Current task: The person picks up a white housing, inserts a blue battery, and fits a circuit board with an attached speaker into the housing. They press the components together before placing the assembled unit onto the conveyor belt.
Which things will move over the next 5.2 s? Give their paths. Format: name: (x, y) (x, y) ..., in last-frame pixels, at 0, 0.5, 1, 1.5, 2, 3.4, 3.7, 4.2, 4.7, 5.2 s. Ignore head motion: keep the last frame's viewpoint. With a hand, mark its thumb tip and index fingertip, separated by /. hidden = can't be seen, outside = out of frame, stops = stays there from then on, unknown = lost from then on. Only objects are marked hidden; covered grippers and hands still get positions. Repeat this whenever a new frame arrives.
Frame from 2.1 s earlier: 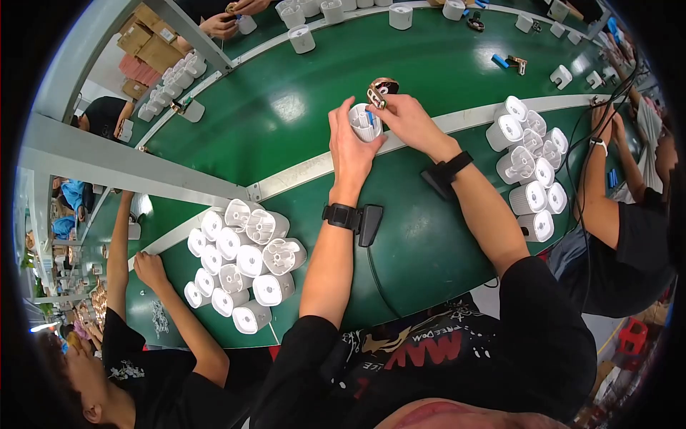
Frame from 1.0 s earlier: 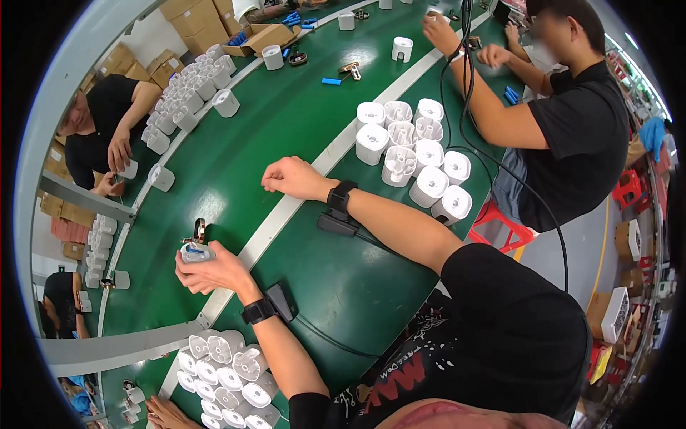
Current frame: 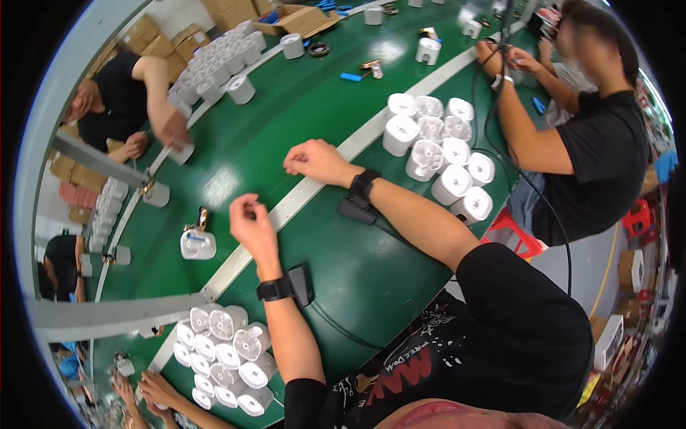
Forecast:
white plastic housing: (226, 323) (226, 323) (226, 323) (226, 323) (226, 323) (281, 191) (273, 191) (277, 191) (273, 193) (269, 189)
speaker with circuit board and blue battery: (371, 70) (371, 70) (371, 70) (317, 110) (315, 115) (295, 127) (273, 128) (254, 140) (253, 157) (257, 154)
left hand: (252, 204)/(249, 198) (272, 203)/(268, 197) (274, 202)/(271, 198) (282, 201)/(280, 196) (289, 241)/(263, 225) (299, 195)/(279, 170) (291, 193)/(260, 171) (295, 200)/(272, 174) (289, 201)/(266, 177) (280, 196)/(261, 176)
right hand: (289, 165)/(288, 166) (296, 153)/(293, 150) (329, 96)/(338, 78) (320, 119)/(324, 106) (326, 127)/(335, 119) (296, 131)/(286, 126) (276, 153)/(270, 144) (271, 168)/(261, 157) (270, 182)/(269, 177) (281, 214)/(261, 181)

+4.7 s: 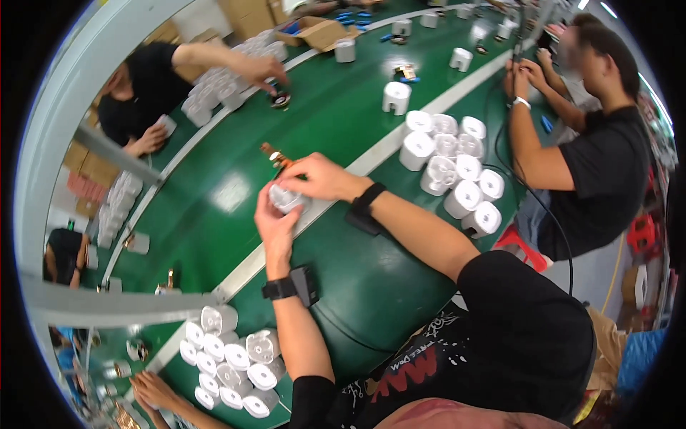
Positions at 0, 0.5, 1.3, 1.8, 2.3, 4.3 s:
white plastic housing: (286, 196) (285, 191) (278, 189) (268, 191) (223, 224) (172, 290)
speaker with circuit board and blue battery: (274, 157) (278, 154) (289, 154) (291, 159) (223, 201) (164, 274)
white plastic housing: (397, 98) (397, 98) (397, 98) (397, 98) (397, 98) (281, 196)
speaker with circuit board and blue battery: (405, 73) (405, 73) (405, 73) (405, 73) (405, 73) (353, 99)
left hand: (301, 205)/(279, 180) (292, 199)/(274, 179) (284, 196)/(262, 180) (275, 199)/(253, 185) (232, 218)/(207, 234) (307, 193)/(274, 180)
right hand: (284, 185)/(283, 180) (293, 217)/(275, 184) (284, 210)/(265, 181) (285, 199)/(269, 184) (314, 142)/(314, 133) (361, 110)/(366, 106)

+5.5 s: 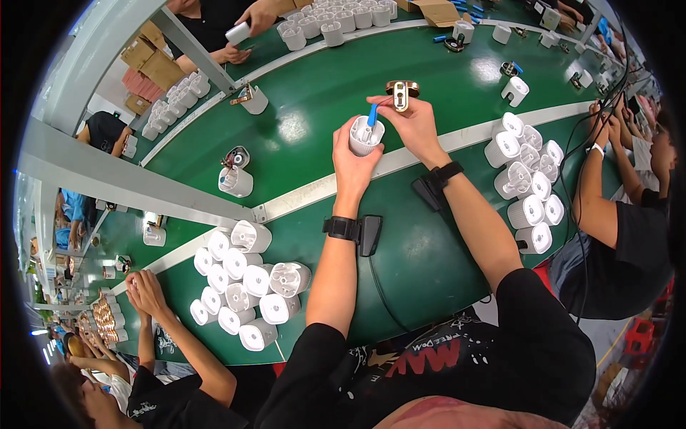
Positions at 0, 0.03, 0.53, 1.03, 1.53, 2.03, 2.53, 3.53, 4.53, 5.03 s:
white plastic housing: (366, 135) (366, 136) (363, 135) (358, 133) (360, 135) (328, 133) (282, 155) (221, 185) stops
speaker with circuit board and blue battery: (402, 93) (400, 95) (387, 107) (385, 116) (384, 113) (349, 120) (290, 133) (220, 172) stops
white plastic housing: (516, 91) (516, 91) (516, 91) (516, 91) (516, 91) (516, 91) (516, 91) (345, 138) (348, 137) (351, 136)
left hand: (380, 147)/(360, 120) (380, 147)/(360, 119) (378, 145)/(359, 117) (373, 142)/(352, 118) (374, 140)/(354, 118) (347, 137)/(320, 126) (302, 154)/(261, 155) (364, 138)/(332, 120) (362, 147)/(335, 128) (361, 146)/(334, 129)
right hand: (381, 108)/(375, 102) (380, 109)/(373, 102) (374, 128)/(370, 116) (370, 159)/(360, 118) (373, 158)/(362, 118) (372, 152)/(361, 134) (455, 92)/(467, 79) (386, 118)/(384, 119) (431, 104)/(431, 102) (441, 101)/(447, 94)

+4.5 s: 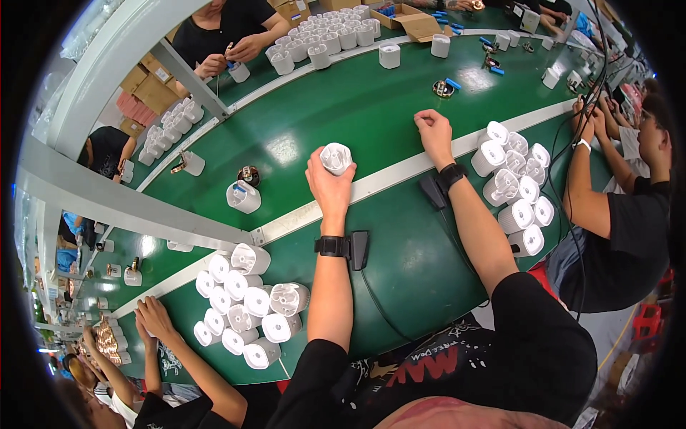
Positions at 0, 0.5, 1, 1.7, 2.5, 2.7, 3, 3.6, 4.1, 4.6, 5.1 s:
white plastic housing: (336, 159) (339, 157) (337, 159) (334, 160) (336, 161) (339, 164) (341, 163) (349, 163) stops
speaker with circuit board and blue battery: (443, 89) (443, 89) (443, 89) (398, 120) (338, 131) (333, 138) (306, 154) (317, 155) (328, 148) (340, 146) (340, 145)
right hand: (416, 118)/(417, 117) (426, 115)/(432, 107) (417, 108)/(436, 92) (407, 119)/(404, 105) (384, 111)/(375, 112) (374, 121)/(369, 120) (360, 132)/(358, 128) (359, 144)/(360, 138) (358, 151)/(359, 146) (358, 147)/(362, 150) (358, 143)/(353, 152)

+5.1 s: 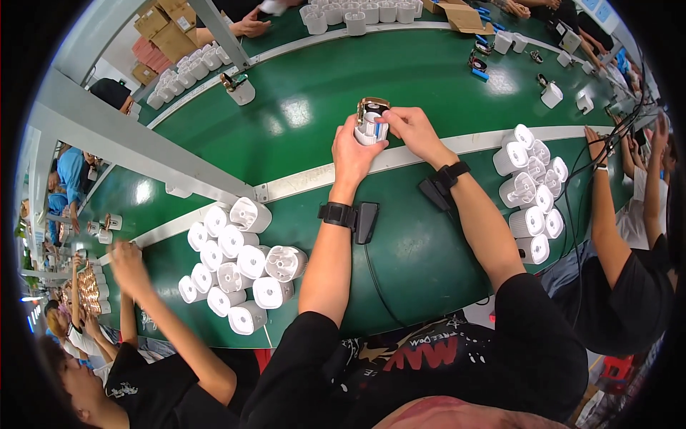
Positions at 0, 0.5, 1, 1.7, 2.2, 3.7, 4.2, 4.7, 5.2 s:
white plastic housing: (371, 130) (345, 122) (301, 125) (226, 158) stops
speaker with circuit board and blue battery: (372, 109) (347, 105) (283, 121) (215, 154) stops
speaker with circuit board and blue battery: (477, 65) (477, 65) (477, 65) (477, 65) (477, 65) (419, 44) (326, 181) (368, 144) (360, 194)
left hand: (386, 145)/(365, 117) (358, 132)/(330, 113) (316, 136)/(274, 133) (378, 142)/(377, 133) unknown
right hand: (383, 114)/(376, 123) (408, 99)/(404, 103) (451, 100)/(452, 100) (442, 105)/(441, 105) (440, 104)/(438, 105) (431, 62)/(437, 56) (405, 108)/(397, 115) (411, 108)/(397, 107) (382, 134)/(367, 129)

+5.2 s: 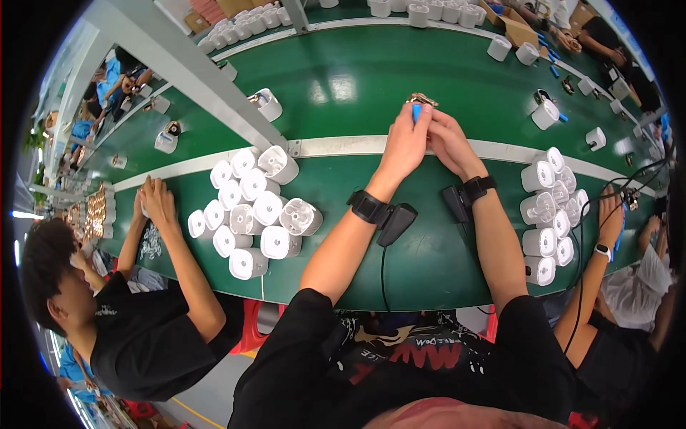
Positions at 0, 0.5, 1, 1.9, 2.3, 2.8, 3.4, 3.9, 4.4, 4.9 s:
white plastic housing: (300, 217) (300, 217) (305, 218) (434, 119) (433, 122) (429, 121) (426, 119) (424, 122) (367, 95) (351, 97)
speaker with circuit board and blue battery: (420, 104) (435, 109) (444, 110) (495, 113) (484, 112) (469, 112) (458, 108) (452, 106) (386, 84) (356, 75)
white plastic housing: (546, 114) (546, 114) (546, 114) (546, 114) (546, 114) (546, 114) (546, 114) (546, 114) (546, 114) (456, 101)
left hand: (427, 110)/(419, 105) (313, 219)/(290, 182) (314, 230)/(293, 195) (439, 138)/(432, 103) (433, 140)/(435, 103) (427, 141)/(435, 105) (428, 140)/(429, 103) (428, 141)/(426, 105) (380, 107)/(356, 83) (423, 115)/(395, 76)
right hand: (422, 121)/(409, 113) (435, 116)/(421, 105) (441, 104)/(423, 103) (464, 104)/(464, 97) (455, 108)/(455, 101) (443, 114)/(442, 108) (437, 109)/(433, 106) (434, 111)/(430, 109) (440, 117)/(441, 117) (440, 114)/(447, 95)

